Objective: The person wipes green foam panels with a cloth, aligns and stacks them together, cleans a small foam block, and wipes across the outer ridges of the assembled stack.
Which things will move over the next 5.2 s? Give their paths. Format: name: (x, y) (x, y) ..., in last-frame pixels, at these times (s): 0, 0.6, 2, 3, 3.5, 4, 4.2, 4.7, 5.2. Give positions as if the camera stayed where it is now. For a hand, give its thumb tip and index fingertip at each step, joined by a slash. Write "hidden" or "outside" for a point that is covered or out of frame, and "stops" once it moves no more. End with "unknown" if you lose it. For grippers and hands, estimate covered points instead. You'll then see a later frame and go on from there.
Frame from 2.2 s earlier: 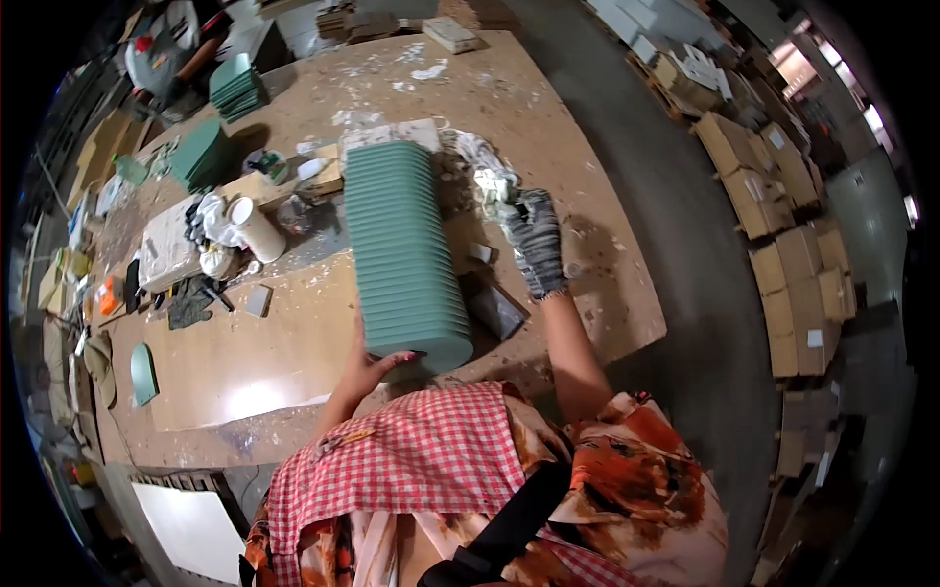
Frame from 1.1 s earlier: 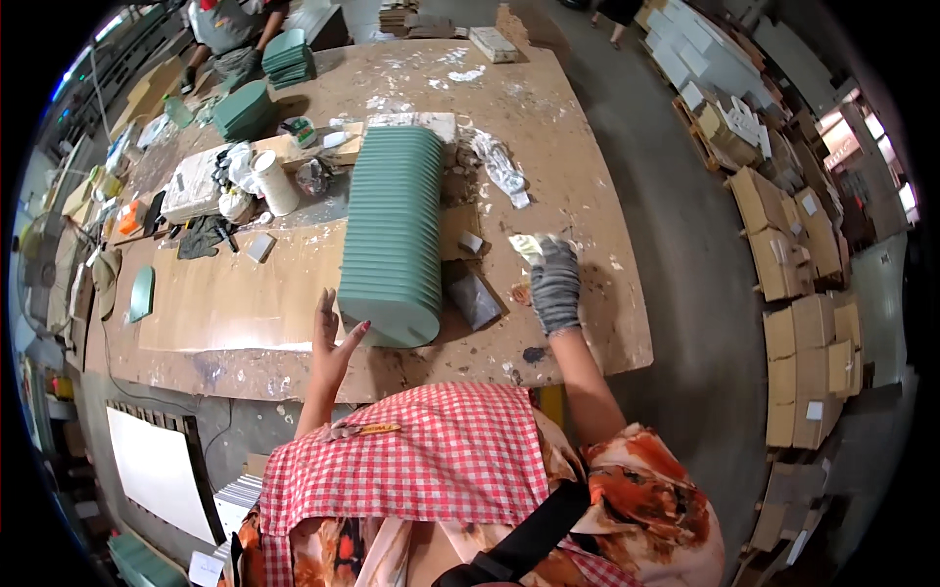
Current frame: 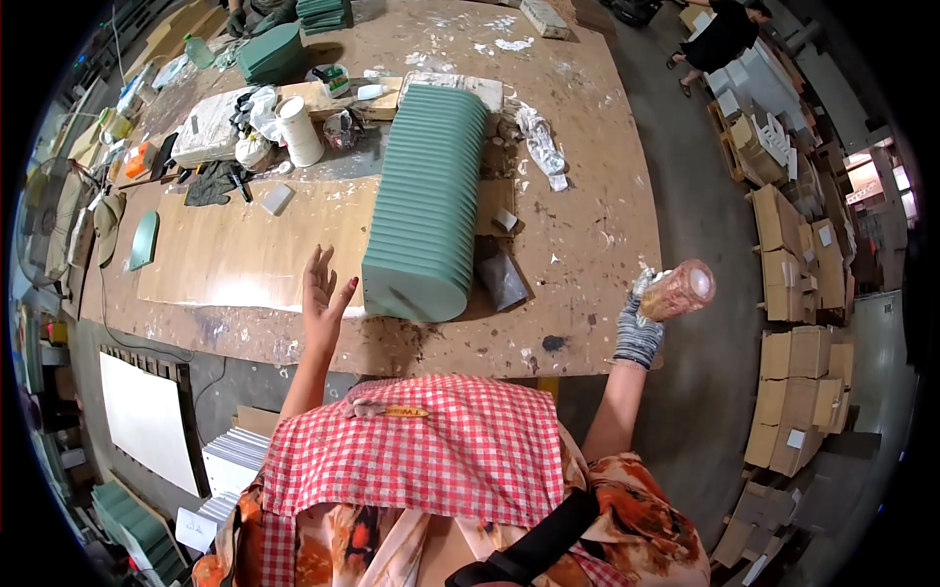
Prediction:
crumpled pale green-stained cloth: (646, 283) (586, 246) (492, 223) (454, 151) (455, 155) (444, 112) (385, 115) (477, 125) (406, 100)
white-capped bottle of amber liquid: (677, 292) (565, 274) (570, 257) stops
left hand: (349, 282)/(320, 247) (402, 296)/(363, 231) (414, 295)/(380, 224) (409, 298)/(378, 229) (403, 298)/(374, 230) (412, 304)/(383, 231) stops
right hand: (636, 287)/(647, 272) (594, 260)/(599, 241) (479, 233)/(487, 210) (438, 163)/(452, 140) (447, 166)/(465, 144) (436, 117)/(454, 100) (381, 129)/(386, 109) (484, 118)/(487, 119) (390, 119)/(401, 93)

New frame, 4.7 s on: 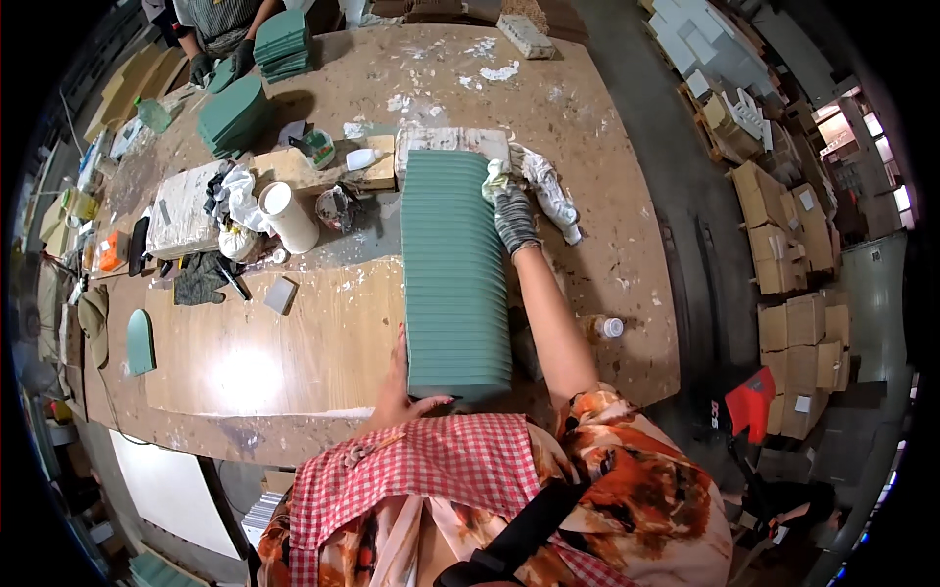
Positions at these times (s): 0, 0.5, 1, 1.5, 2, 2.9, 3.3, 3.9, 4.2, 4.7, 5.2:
crumpled pale green-stained cloth: (496, 181) (413, 154) (504, 169) (473, 264) (451, 302) (497, 366) (464, 368) (495, 368) (546, 362) (456, 349) (362, 370)
left hand: (455, 403)/(409, 330) (455, 402)/(409, 330) (461, 403)/(418, 330) (449, 395)/(414, 328) (444, 383)/(411, 335) (440, 374)/(416, 340) (430, 383)/(403, 339) (419, 394)/(406, 348) (420, 387)/(413, 354) (405, 414)/(392, 368) (347, 384)/(340, 364)
right hand: (505, 175)/(505, 171) (397, 179)/(405, 145) (511, 159)/(504, 156) (474, 283)/(481, 245) (468, 313)/(457, 278) (504, 376)/(490, 348) (473, 376)/(459, 348) (507, 382)/(508, 353) (533, 373)/(541, 349) (470, 379)/(472, 327) (460, 405)/(450, 369)

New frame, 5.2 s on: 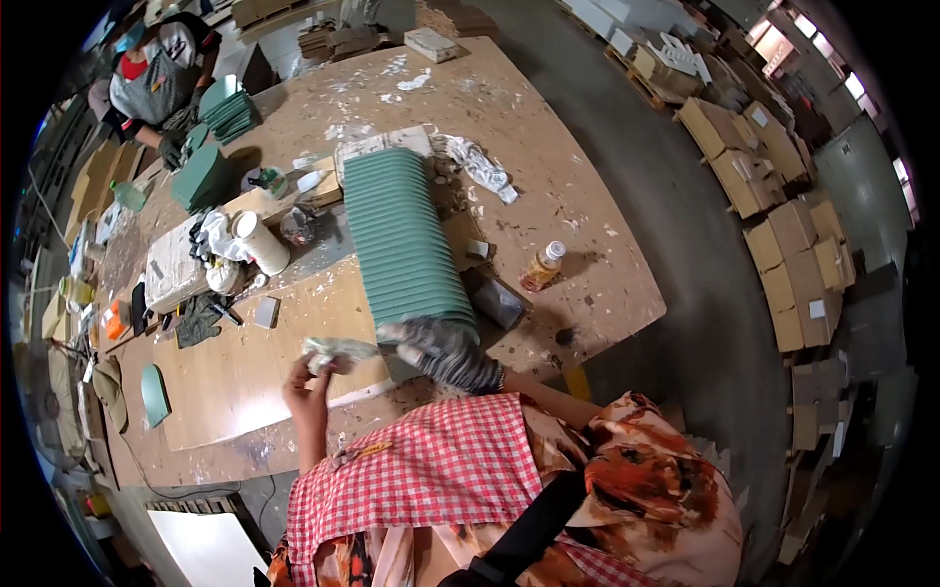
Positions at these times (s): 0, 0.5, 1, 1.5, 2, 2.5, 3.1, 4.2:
crumpled pale green-stained cloth: (335, 354) (329, 331) (322, 335) stops
small grey block with green face: (477, 249) (477, 249) (482, 224) (318, 315) (288, 313) (304, 324) (316, 304) (266, 278)
left hand: (326, 370)/(317, 356) (323, 351)/(309, 333) (336, 356)/(327, 340) (328, 334)/(318, 310) (310, 319)/(296, 296) (324, 334)/(312, 309) (334, 320)/(324, 299) (280, 294)/(263, 277)
right hand: (408, 348)/(390, 320) (483, 287)/(484, 261) (486, 237)/(492, 220) (342, 328)/(338, 300) (267, 191)/(273, 177) (256, 183)/(269, 174) (268, 179)/(271, 177) (306, 239)/(305, 239)

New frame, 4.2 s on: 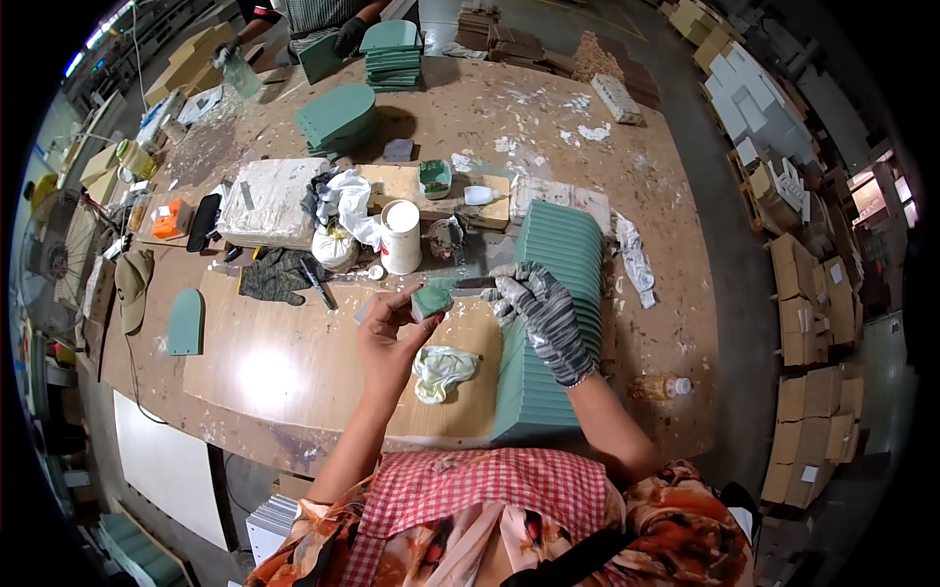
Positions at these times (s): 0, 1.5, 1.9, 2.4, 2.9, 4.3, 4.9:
small grey block with green face: (432, 301) (453, 334) (466, 368) (485, 412) (504, 427) (507, 414) (500, 410)
thin metal putty blade: (473, 283) (491, 350) (498, 373) (506, 401) (524, 410) (539, 432) (528, 428)
left hand: (434, 319)/(418, 289) (444, 353)/(438, 318) (455, 385)/(454, 354) (477, 427)/(478, 393) (493, 440)/(495, 414) (493, 431)/(489, 403) (485, 425)/(478, 403)
right hand: (502, 284)/(497, 280) (512, 373)/(523, 370) (531, 372)/(536, 371) (530, 400)/(521, 393) (549, 409)/(541, 404) (560, 449)/(570, 449) (547, 447)/(557, 443)

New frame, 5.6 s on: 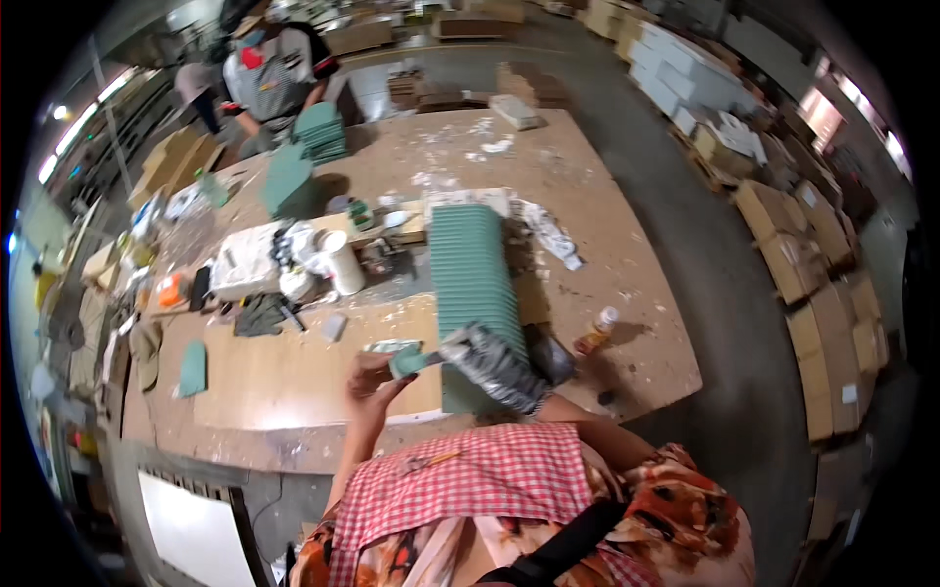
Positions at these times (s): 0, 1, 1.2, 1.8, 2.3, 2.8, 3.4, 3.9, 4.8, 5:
small grey block with green face: (407, 362) (372, 337) (378, 339) (364, 334) (393, 338) (440, 351) (542, 344) (540, 357) (492, 359) (467, 359)
thin metal putty blade: (430, 358) (404, 249) hidden hidden hidden hidden hidden hidden hidden hidden
left hand: (404, 383)/(387, 364) (375, 350)/(364, 339) (376, 351)/(366, 341) (365, 345)/(356, 336) (387, 356)/(383, 343) (425, 376)/(419, 350) (461, 391)/(429, 348) (466, 403)/(447, 371) (469, 387)/(437, 336) (469, 388)/(440, 336)
right hand: (446, 351)/(448, 347) (421, 252)/(423, 250) (390, 203)/(391, 202) (378, 225)/(378, 214) (419, 365)/(419, 338) (446, 365)/(447, 346) (549, 343)/(542, 336) (549, 371)/(546, 360) (478, 367)/(498, 353) (454, 370)/(470, 352)

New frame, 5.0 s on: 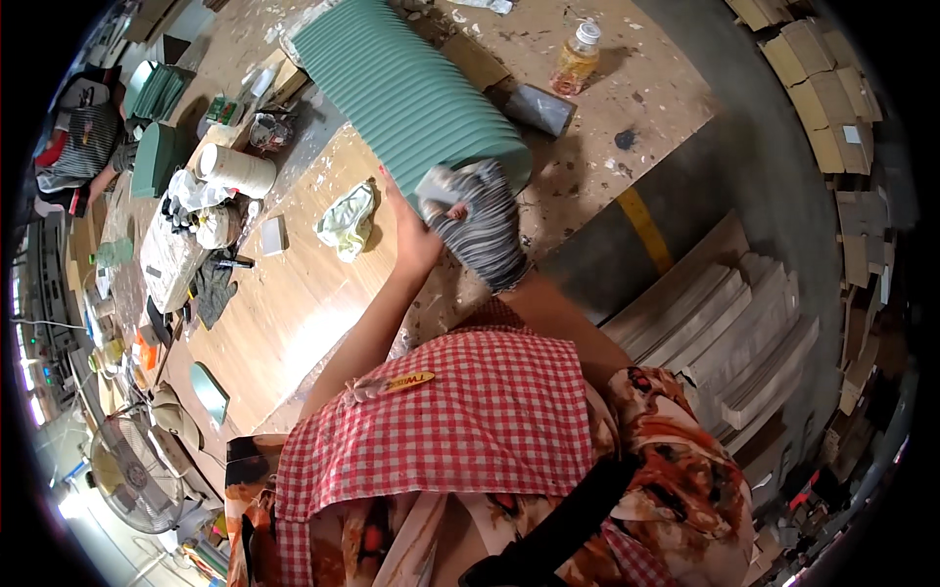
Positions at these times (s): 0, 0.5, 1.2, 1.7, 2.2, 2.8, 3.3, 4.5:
small grey block with green face: (436, 185) (464, 169) (471, 167) (504, 152) (496, 138) (457, 159) (487, 139) (478, 122)
left hand: (459, 216)/(390, 173) (458, 211)/(416, 172) (451, 211)/(426, 183) (450, 208)/(426, 184) (461, 211)/(413, 174) (461, 209)/(390, 168) (463, 205)/(393, 167) (450, 204)/(404, 174)
right hand: (426, 210)/(435, 174) (450, 189)/(467, 157) (459, 182)/(477, 160) (491, 163)/(513, 144) (484, 155)/(501, 129) (437, 176)/(448, 157) (474, 144)/(482, 134) (475, 128)/(490, 117)

